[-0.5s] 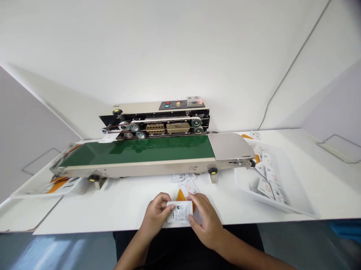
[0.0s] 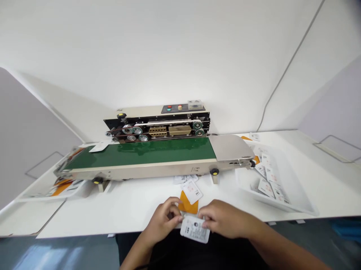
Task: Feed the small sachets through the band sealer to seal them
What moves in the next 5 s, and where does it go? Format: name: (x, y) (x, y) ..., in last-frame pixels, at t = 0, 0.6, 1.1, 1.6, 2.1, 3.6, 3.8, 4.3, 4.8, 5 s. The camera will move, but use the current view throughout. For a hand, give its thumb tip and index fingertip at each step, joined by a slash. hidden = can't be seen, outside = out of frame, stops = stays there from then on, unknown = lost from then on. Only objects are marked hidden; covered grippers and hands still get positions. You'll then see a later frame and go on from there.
white printed sachet: (195, 228) (212, 136) (200, 134) (108, 142) (108, 142) (108, 142) (108, 142) (108, 142) hidden hidden
white printed sachet: (192, 192) (192, 192) (192, 192) (194, 194) (196, 216) (201, 203) (201, 202) (200, 206) (200, 212) (199, 212)
orange sachet: (188, 204) (188, 204) (188, 204) (189, 208) (188, 217) (185, 209) (184, 210) stops
left hand: (183, 217)/(180, 206) (181, 215)/(181, 201) (181, 217)/(184, 209) (190, 228)/(192, 201) (190, 228)/(199, 223) (178, 210)/(180, 201) (177, 207)/(179, 198) (174, 206)/(176, 201) stops
right hand: (205, 224)/(203, 227) (216, 139)/(216, 138) (206, 137)/(207, 135) (201, 198)/(195, 194) (195, 219)/(188, 208) (196, 203)/(194, 195) (199, 198)/(198, 184) (197, 201)/(196, 185) (195, 207)/(195, 192) (196, 205)/(194, 196)

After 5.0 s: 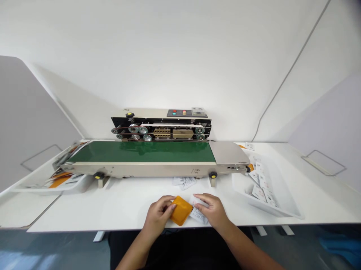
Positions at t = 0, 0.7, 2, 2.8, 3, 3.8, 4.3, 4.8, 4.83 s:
white printed sachet: (199, 210) (203, 198) (154, 139) stops
orange sachet: (181, 211) (180, 211) (179, 208) (206, 155) (211, 145) (156, 141) stops
white printed sachet: hidden (187, 183) (187, 183) (187, 183) (187, 183) (187, 183) (187, 183) (179, 195) (179, 198)
white printed sachet: hidden (177, 182) (177, 182) (177, 182) (177, 182) (177, 182) (177, 182) (169, 191) (169, 193)
left hand: (173, 205)/(174, 200) (172, 204)/(174, 201) (170, 203)/(172, 197) (174, 209)/(177, 199) (174, 209)/(177, 202) (175, 210)/(178, 213) (175, 211)/(178, 214) (174, 208)/(178, 207) (174, 207)/(178, 205)
right hand: (194, 204)/(193, 197) (208, 189)/(206, 190) (207, 153)/(207, 152) (211, 151)/(209, 150) (213, 140)/(213, 140) (202, 168)/(200, 165) (180, 198)/(182, 178) (177, 207)/(173, 191) (177, 208)/(173, 194)

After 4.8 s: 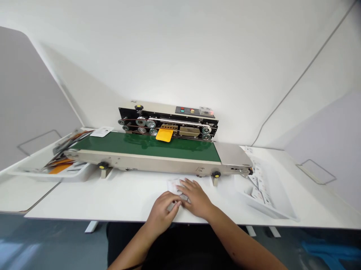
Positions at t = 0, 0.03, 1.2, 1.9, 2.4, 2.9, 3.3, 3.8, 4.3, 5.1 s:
white printed sachet: (182, 191) (181, 193) (182, 195) (179, 196) (178, 193) (207, 163) (221, 137) (205, 137) (191, 137) (191, 137)
white printed sachet: (173, 186) (173, 188) hidden (177, 204) (177, 204) (177, 204) (177, 204) (177, 204) (177, 202) (183, 199)
left hand: (178, 203)/(182, 202) (178, 202)/(181, 200) (177, 199)/(183, 189) (170, 194)/(170, 191) (170, 191)/(166, 190) (177, 198)/(176, 192) (175, 197)/(174, 191) (175, 197)/(178, 195) (173, 197)/(174, 201) (179, 203)/(179, 199)
right hand: (179, 202)/(176, 186) (179, 203)/(175, 189) (190, 198)/(187, 199) (186, 198)/(182, 185) (189, 192)/(190, 184) (212, 160)/(211, 163) (223, 138)/(226, 137) (207, 137)/(211, 136) (184, 206)/(181, 194) (191, 197)/(188, 196)

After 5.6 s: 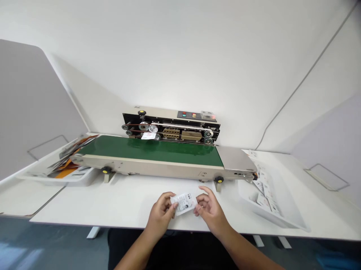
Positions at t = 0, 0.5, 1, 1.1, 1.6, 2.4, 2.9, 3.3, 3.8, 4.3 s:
white printed sachet: (183, 203) (207, 163) (211, 143) (209, 143) (168, 134) stops
left hand: (176, 203)/(174, 199) (180, 208)/(179, 202) (179, 207)/(179, 202) (179, 207)/(180, 203) (180, 208)/(182, 207) (184, 205)/(185, 208) (185, 207)/(184, 212) (184, 207)/(184, 212) (181, 208)/(183, 213) (181, 208)/(183, 213)
right hand: (195, 206)/(195, 191) (210, 165)/(209, 163) (215, 147)/(215, 144) (213, 146)/(213, 144) (226, 151)/(226, 147) (258, 192)/(253, 183) (246, 184)/(245, 179) unknown

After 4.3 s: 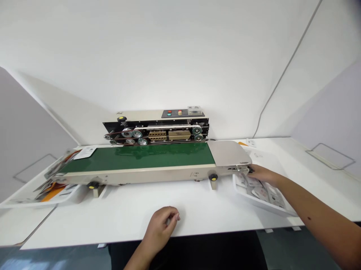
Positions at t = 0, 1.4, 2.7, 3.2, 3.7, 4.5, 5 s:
bunch of white and orange sachets: (264, 189) (261, 191) (263, 192) (268, 174) (285, 167) (178, 206) (177, 200)
left hand: (175, 215)/(178, 220) (176, 215)/(178, 221) (176, 216)/(178, 221) (177, 216)/(178, 221) (177, 217)/(179, 221) (183, 221)/(172, 192) (180, 207)/(178, 195)
right hand: (243, 174)/(241, 169) (253, 195)/(238, 181) (247, 190)/(240, 180) (250, 160)/(254, 158) (272, 146)/(277, 147) (171, 213)/(186, 205) (182, 206)/(180, 202)

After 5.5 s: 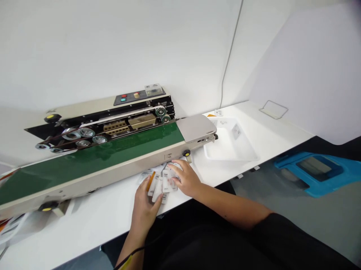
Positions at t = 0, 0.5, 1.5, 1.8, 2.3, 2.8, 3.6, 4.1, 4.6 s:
white plastic tray: (228, 140) (228, 140) (244, 133) (245, 131) (246, 130) (246, 130) (241, 130) (237, 132) (238, 131)
few white printed sachets: (236, 131) (236, 131) (236, 131) (236, 131) (238, 120) (235, 122) (227, 125) (223, 128) (222, 127)
left hand: (160, 192)/(151, 177) (165, 193)/(165, 183) stops
right hand: (172, 178)/(166, 167) (232, 142)/(227, 145) (251, 139)/(250, 136) (247, 133)/(249, 132) (238, 120)/(239, 120) (234, 124)/(236, 123) (221, 130)/(220, 116) (217, 129)/(215, 116) (220, 124)/(219, 125)

